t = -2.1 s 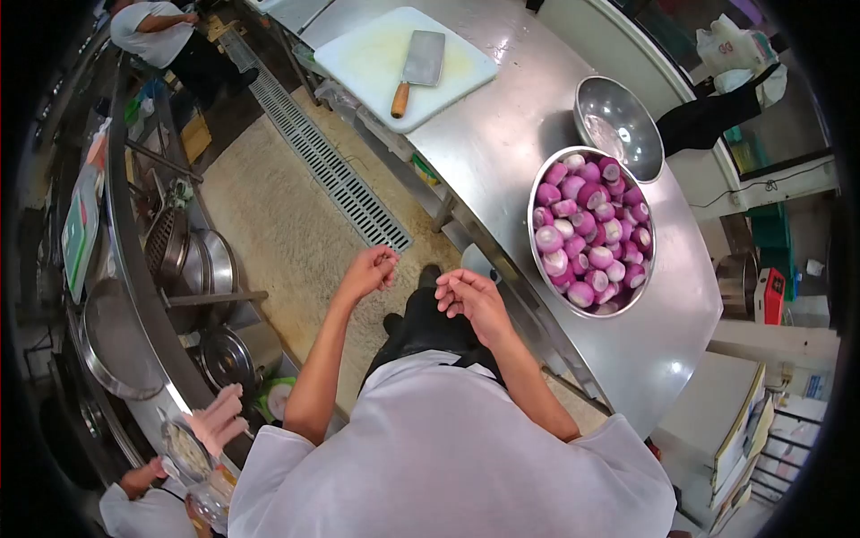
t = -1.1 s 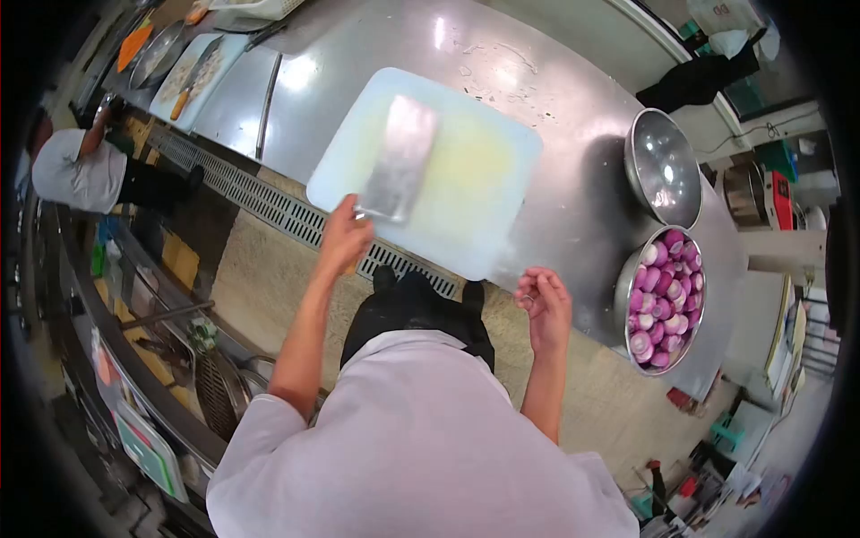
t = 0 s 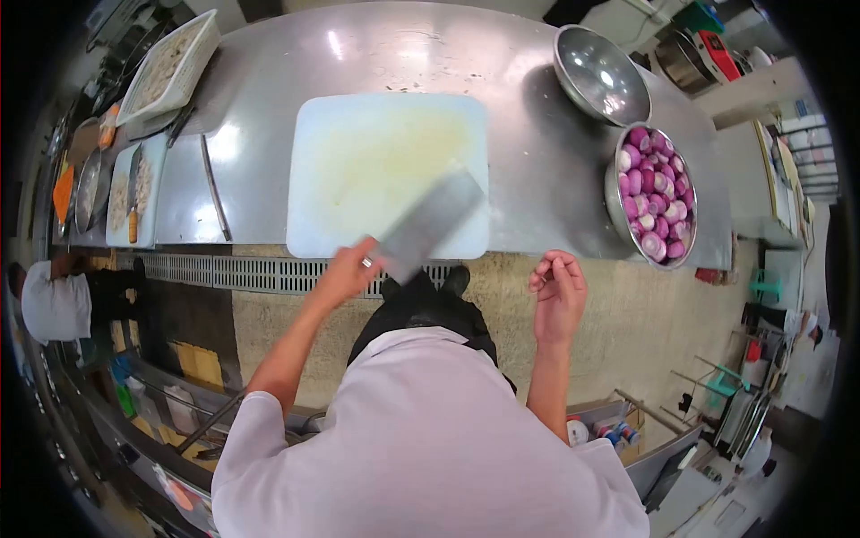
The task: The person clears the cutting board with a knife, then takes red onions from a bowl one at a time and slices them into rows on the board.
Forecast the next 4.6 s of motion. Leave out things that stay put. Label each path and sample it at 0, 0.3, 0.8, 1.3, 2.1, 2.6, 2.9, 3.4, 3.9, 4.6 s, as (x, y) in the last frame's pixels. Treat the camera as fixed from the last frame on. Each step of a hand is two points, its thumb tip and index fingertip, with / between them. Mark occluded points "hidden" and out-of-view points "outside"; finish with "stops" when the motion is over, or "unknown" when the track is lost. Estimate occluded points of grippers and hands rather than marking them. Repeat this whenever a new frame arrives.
cleaver with wooden handle: (422, 229) (369, 176) (336, 203) (312, 244) (328, 170) (401, 131) (436, 185) (379, 205) (335, 198) (327, 199)
left hand: (386, 259)/(376, 241) (347, 209)/(337, 202) (316, 235)/(310, 232) (305, 287)/(298, 284) (332, 208)/(324, 202) (382, 154)/(371, 154) (405, 205)/(399, 198) (356, 247)/(345, 240) (331, 242)/(326, 247) (327, 239)/(321, 237)
right hand: (557, 256)/(547, 252) (586, 283)/(579, 276) (587, 311)/(579, 303) (560, 296)/(550, 288) (569, 299)/(562, 292) (574, 301)/(568, 295) (568, 288)/(561, 281) (570, 231)/(562, 223) (472, 86)/(473, 84) (411, 79)/(402, 77)

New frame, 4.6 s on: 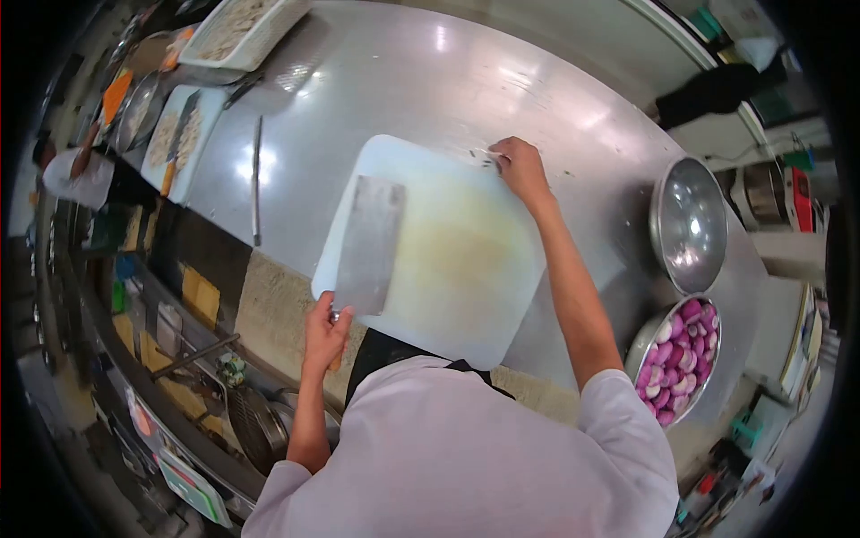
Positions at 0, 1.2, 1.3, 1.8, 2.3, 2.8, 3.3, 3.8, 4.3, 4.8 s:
cleaver with wooden handle: (367, 256) (371, 190) (385, 193) (406, 219) (402, 211) (396, 199) stops
left hand: (352, 304)/(348, 297) (316, 230)/(322, 222) (321, 228)/(326, 217) (336, 245)/(344, 233) (368, 201)/(373, 197) (538, 177)/(532, 172) (573, 196)/(561, 193) (591, 241)/(580, 236) (574, 284)/(568, 269) (571, 349)/(582, 315)
right hand: (502, 152)/(493, 146) (472, 340)/(470, 333) (474, 359)/(473, 352) (484, 386)/(485, 379) (532, 339)/(532, 332) (567, 349)/(567, 343) (575, 355)/(577, 349) (572, 372)/(575, 366) (568, 379)/(571, 374) (564, 403)/(567, 398)

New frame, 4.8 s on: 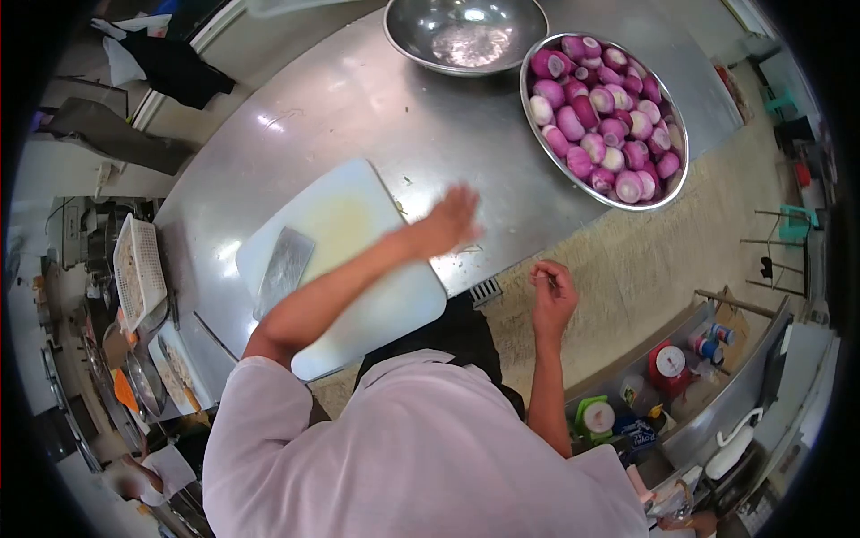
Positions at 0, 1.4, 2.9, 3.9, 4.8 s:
empty steel bowl: (466, 30) (466, 30) (466, 30) (245, 139) (210, 219)
steel bowl of red onions: (603, 121) (603, 121) (603, 121) (601, 123) (586, 114)
left hand: (481, 225)/(471, 189) (503, 303)/(487, 259) (455, 187)/(458, 175) (224, 192)/(227, 194) (267, 429)/(268, 429)
right hand: (540, 268)/(538, 262) (546, 319)/(543, 313) (579, 235)/(579, 220) (599, 189)/(599, 182) (588, 243)/(591, 220)

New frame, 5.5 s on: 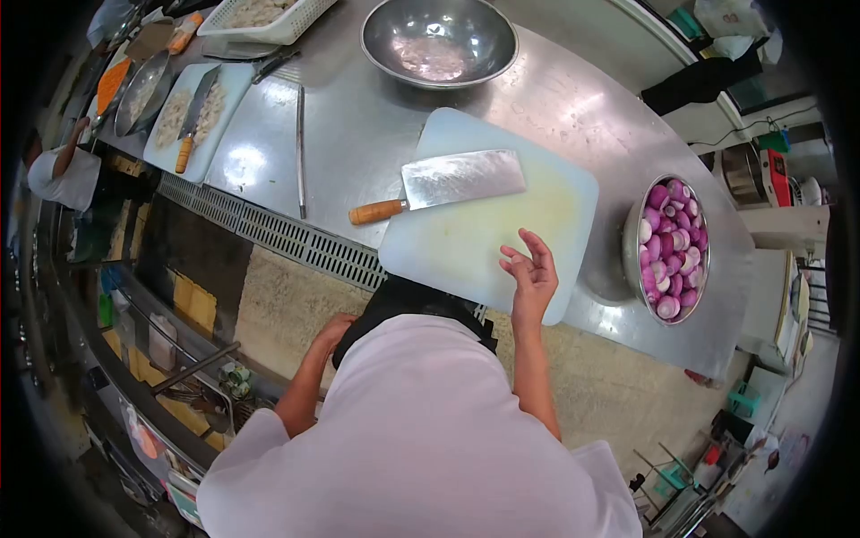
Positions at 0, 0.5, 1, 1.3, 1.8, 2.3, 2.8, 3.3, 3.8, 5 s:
cleaver with wooden handle: (450, 183) (450, 183) (450, 183) (450, 183) (450, 183) (451, 182) (456, 188) (437, 201) (487, 201) (484, 192)
peeled red onion: (657, 196) (657, 196) (657, 196) (657, 196) (657, 196) (657, 196) (654, 195) (556, 195) (501, 216) (485, 237)
left hand: (364, 319)/(369, 323) (358, 303)/(365, 297) (359, 303)/(358, 299) (375, 304)/(369, 304) (360, 228)/(355, 223) (378, 237)/(376, 206) (404, 231)/(415, 205) (420, 249)/(417, 242) (456, 242)/(447, 241) (456, 258)/(461, 218)
right hand: (518, 251)/(527, 230) (535, 284)/(538, 270) (465, 348)/(460, 341) (505, 345)/(497, 338) (524, 374)/(524, 374) (521, 409)/(513, 395) (657, 198)/(674, 191) (557, 206)/(573, 172) (521, 219)/(522, 211) (486, 242)/(493, 223)

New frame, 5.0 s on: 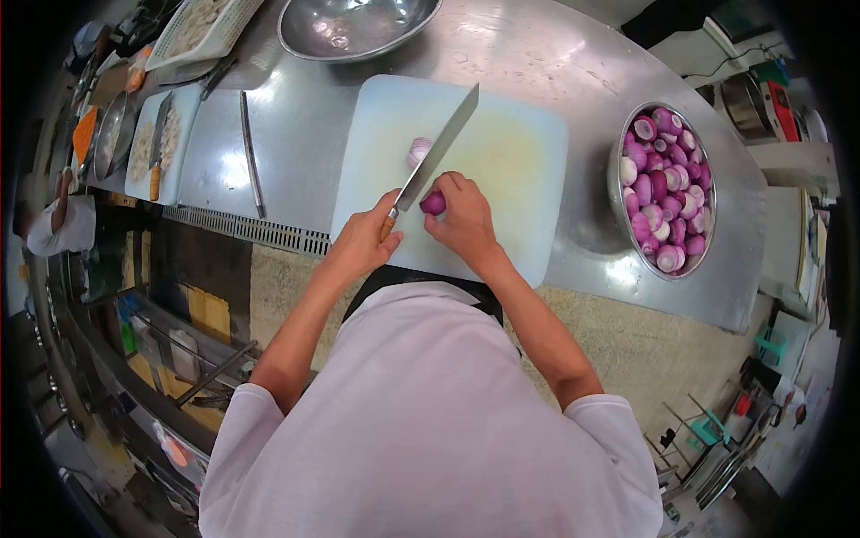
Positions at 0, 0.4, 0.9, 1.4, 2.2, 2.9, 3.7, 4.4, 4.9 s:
cleaver with wooden handle: (433, 155) (442, 160) (462, 156) (474, 149) (476, 163) (380, 126) (379, 154) (451, 141) (459, 142)
peeled red onion: (434, 203) (437, 207) (436, 207) (443, 209) (442, 201) (480, 182) (544, 129) stops
red onion half: (419, 152) (419, 152) (419, 152) (419, 152) (419, 152) (419, 152) (433, 194) (425, 204) (430, 206)
left hand: (399, 233)/(398, 188) (403, 227)/(403, 201) (420, 223)/(420, 202) (427, 223)/(427, 203) (428, 235)/(432, 216) (360, 217)/(358, 190) (357, 233)/(349, 211) (414, 214)/(412, 193) (417, 219)/(416, 201)
right hand: (435, 209)/(436, 188) (450, 205)/(444, 197) (452, 202)/(447, 199) (455, 204)/(451, 199) (459, 208)/(456, 204) (480, 179)/(480, 165) (434, 190)/(434, 180) (436, 197)/(432, 193) (440, 199)/(438, 197)

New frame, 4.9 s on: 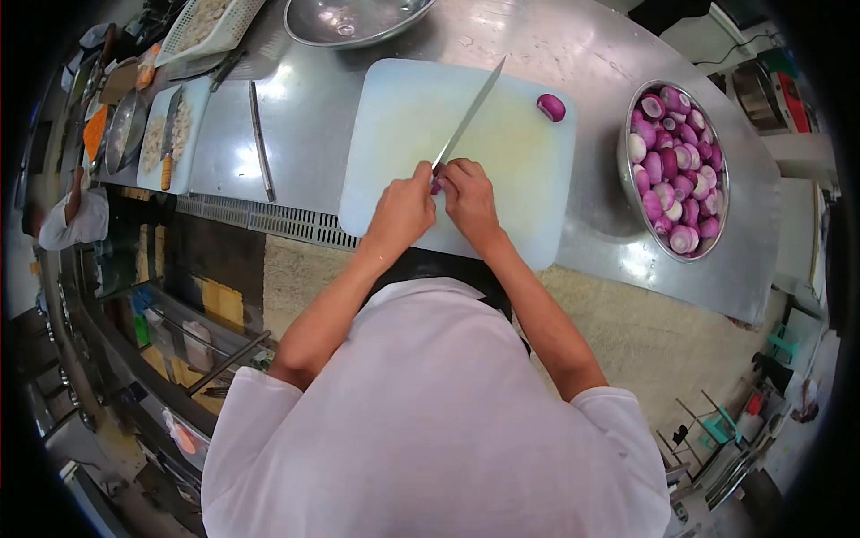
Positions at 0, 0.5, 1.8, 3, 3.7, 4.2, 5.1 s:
cleaver with wooden handle: (465, 121) (467, 133) (407, 121) (425, 139) (455, 130) (466, 137) (382, 121)
red onion half: (437, 183) (437, 175) (540, 122) stops
peeled red onion: hidden hidden (658, 143) (436, 182) (433, 191) (436, 186) (509, 145)
left hand: (424, 196)/(422, 178) (427, 203)/(425, 187) (377, 199)/(372, 176) (390, 212)/(386, 195) (417, 205)/(414, 184) (421, 215)/(421, 199) (359, 199)/(354, 181)
right hand: (446, 176)/(444, 174) (451, 179)/(449, 177) (662, 136)/(665, 135) (435, 191)/(434, 163) (448, 183)/(444, 180) (451, 186)/(449, 185) (507, 147)/(505, 134)

